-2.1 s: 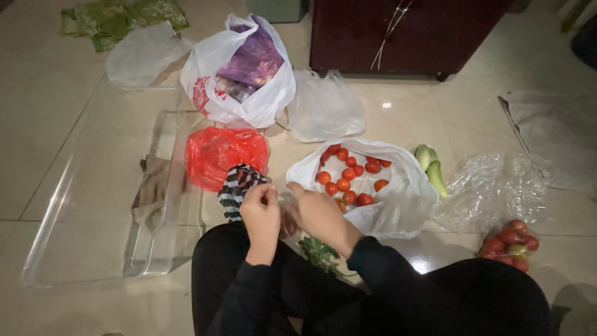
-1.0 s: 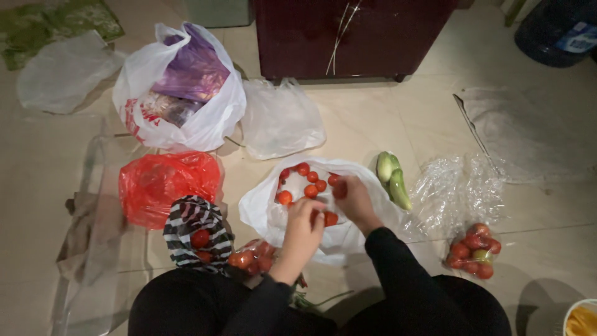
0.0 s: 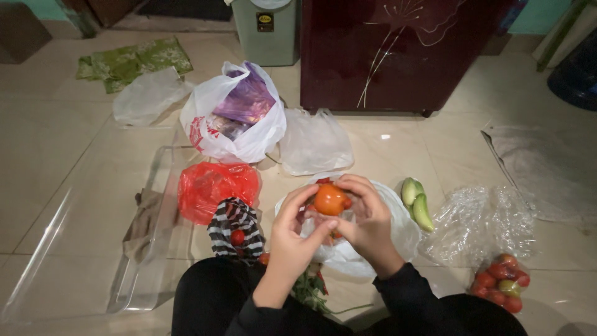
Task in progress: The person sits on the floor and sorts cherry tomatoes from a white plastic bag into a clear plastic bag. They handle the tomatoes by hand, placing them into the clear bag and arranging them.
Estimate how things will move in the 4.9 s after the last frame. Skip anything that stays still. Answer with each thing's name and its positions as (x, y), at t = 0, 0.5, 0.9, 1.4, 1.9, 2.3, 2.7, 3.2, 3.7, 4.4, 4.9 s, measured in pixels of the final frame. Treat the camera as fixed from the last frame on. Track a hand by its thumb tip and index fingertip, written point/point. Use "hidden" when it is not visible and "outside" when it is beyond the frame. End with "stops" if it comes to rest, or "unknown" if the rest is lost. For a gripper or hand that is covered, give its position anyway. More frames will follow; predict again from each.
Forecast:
orange-red tomato: (329, 199) (320, 202) (303, 204) (233, 234) hidden hidden hidden hidden hidden hidden hidden
red tomato: (362, 198) (362, 198) (362, 198) (362, 198) (362, 198) (363, 197) (365, 195) (364, 193) (341, 199) (289, 232) (290, 236)
left hand: (332, 222)/(317, 187) (311, 211)/(308, 190) (276, 212)/(284, 206) (222, 226)/(210, 223) (238, 216)/(224, 203) (333, 202)/(335, 193) (355, 195)/(358, 183) (356, 192)/(362, 181) (344, 207)/(344, 191) (282, 220)/(293, 224) (277, 222)/(292, 229)
right hand: (328, 217)/(341, 183) (321, 223)/(337, 183) (307, 221)/(322, 182) (235, 240)/(242, 226) (251, 222)/(253, 213) (364, 193)/(363, 189) (375, 202)/(374, 193) (370, 197)/(366, 192) (346, 198)/(342, 197) (295, 221)/(298, 228) (284, 237)/(281, 222)

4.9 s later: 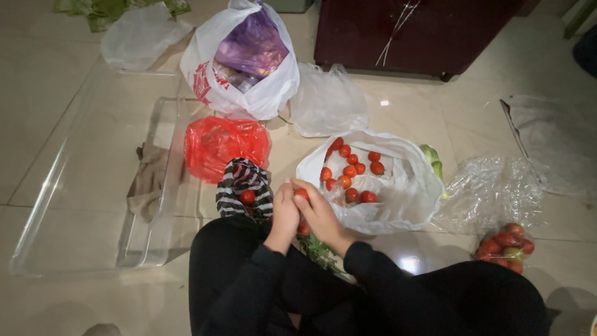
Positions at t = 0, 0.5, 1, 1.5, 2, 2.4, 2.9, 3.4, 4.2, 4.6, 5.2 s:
small clear plastic bag of tomatoes: (303, 229) (303, 229) (303, 229) (300, 216) (295, 204) (288, 196) (304, 199) (279, 218) stops
red tomato: (301, 195) (307, 193) (363, 185) (313, 183) (312, 173) hidden hidden hidden hidden hidden hidden
red tomato: (377, 168) (377, 168) (377, 168) (377, 168) (377, 168) (377, 168) (377, 168) (376, 163) (359, 156) (324, 184) (324, 190)
left hand: (287, 181)/(301, 189) (292, 182)/(295, 181) (344, 185)/(330, 176) (296, 176)/(299, 174) (291, 169)/(292, 169) (270, 165)/(273, 166) (295, 168)/(297, 169) (365, 163)/(366, 160) (360, 169)/(357, 144) (324, 189)/(323, 173) (311, 185)/(321, 187)
right hand: (298, 196)/(294, 181) (303, 190)/(306, 182) (366, 178)/(362, 189) (316, 187)/(317, 174) (315, 174)/(316, 161) (288, 176)/(288, 172) (309, 187)/(307, 178) (376, 174)/(379, 165) (362, 145)/(356, 154) (338, 171)/(330, 194) (322, 197)/(324, 182)

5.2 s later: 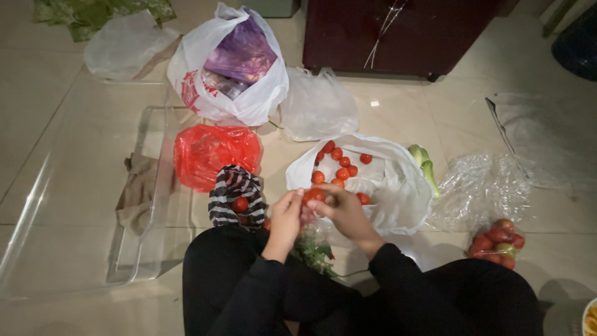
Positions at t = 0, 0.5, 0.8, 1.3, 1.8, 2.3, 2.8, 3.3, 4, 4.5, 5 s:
small clear plastic bag of tomatoes: (268, 225) (268, 225) (268, 225) (268, 225) (268, 225) (268, 225) (268, 225) (268, 225) (272, 223) (284, 219) (277, 215)
red tomato: (313, 197) (364, 183) (353, 183) (333, 186) (312, 196) (299, 199) (303, 196) (351, 187) (336, 191) (290, 193) hidden
left hand: (301, 192)/(311, 194) (345, 193)/(346, 186) (342, 197)/(342, 185) (320, 188)/(321, 181) (304, 192)/(307, 186) (289, 186)/(308, 197) (288, 187)/(305, 189) (315, 195)/(315, 195) (308, 198)/(310, 196) (275, 181)/(268, 171) (269, 175)/(260, 165)
right hand: (312, 204)/(314, 189) (357, 183)/(369, 176) (352, 188)/(363, 187) (340, 188)/(343, 173) (321, 193)/(317, 188) (305, 189)/(302, 192) (296, 204)/(301, 184) (366, 176)/(345, 197) (343, 194)/(345, 182) (289, 189)/(294, 180) (278, 211)/(280, 210)

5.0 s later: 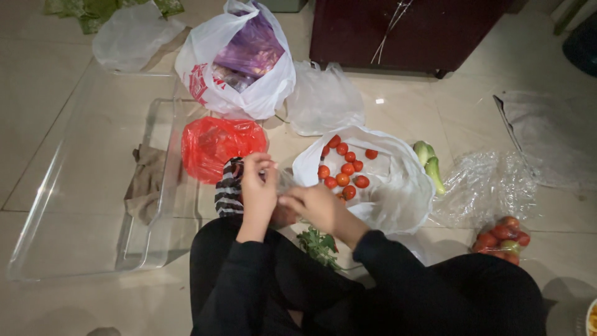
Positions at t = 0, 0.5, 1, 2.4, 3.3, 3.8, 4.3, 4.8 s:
small clear plastic bag of tomatoes: (283, 207) (312, 225) (312, 225) (312, 225) (312, 225) (299, 215) (279, 203) (284, 201)
small red tomato: (341, 148) (341, 148) (343, 146) (323, 182) (314, 186) (308, 189) hidden hidden
left hand: (275, 167)/(267, 157) (345, 177)/(340, 169) (335, 162)/(337, 154) (316, 184)/(319, 175) (341, 226)/(340, 221) (295, 184)/(302, 180) (276, 164)/(275, 163) (276, 171)/(278, 168)
right hand: (284, 202)/(285, 201) (357, 172)/(356, 170) (348, 158)/(341, 145) (326, 204)/(331, 174) (366, 177)/(369, 174) (309, 194)/(316, 178) (283, 194)/(282, 185) (293, 172)/(291, 168)

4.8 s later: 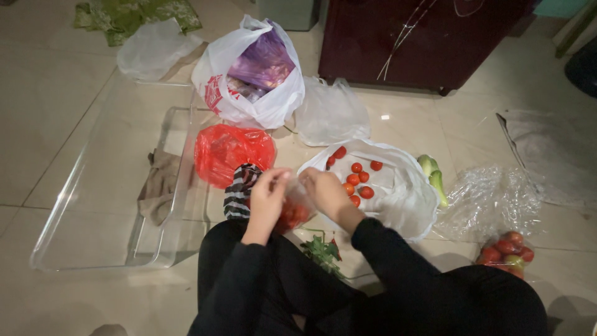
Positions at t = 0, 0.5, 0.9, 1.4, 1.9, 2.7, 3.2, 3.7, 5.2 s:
small clear plastic bag of tomatoes: (293, 208) (291, 204) (310, 220) (294, 208) stops
orange-red tomato: (349, 193) (349, 193) (349, 193) (349, 193) (349, 193) (331, 177) (333, 186) (317, 186) (251, 176)
left hand: (288, 178)/(289, 176) (300, 203)/(299, 197) (336, 227)/(332, 216) (371, 179)/(372, 175) (359, 179)/(359, 168) (336, 187)/(330, 166) (328, 197)/(327, 175) (312, 190)/(310, 179) (349, 197)/(352, 186)
right hand: (304, 180)/(302, 177) (297, 183)/(295, 175) (349, 184)/(343, 183) (369, 177)/(372, 168) (377, 167)/(378, 164) (341, 173)/(341, 169) (337, 200)/(343, 176) (321, 204)/(327, 177) (351, 191)/(351, 182)

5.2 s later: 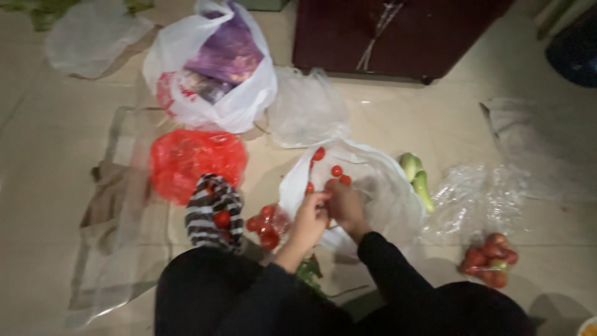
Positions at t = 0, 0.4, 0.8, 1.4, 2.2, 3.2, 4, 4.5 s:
orange tomato: (324, 220) (324, 220) (318, 196) (322, 209) (328, 226) (281, 245) (345, 205) (311, 207)
left hand: (325, 209)/(328, 196) (319, 212)/(322, 202) (327, 210)/(317, 183) (322, 225)/(319, 195) (328, 257)/(312, 225) (266, 265)/(254, 249) (269, 211)/(268, 203) (274, 207)/(274, 205)
right hand: (328, 200)/(327, 189) (329, 199)/(329, 191) (330, 189)/(326, 193) (332, 213)/(329, 201) (332, 245)/(347, 227) (284, 283)/(296, 256) (354, 191)/(338, 207) (320, 203)/(312, 205)

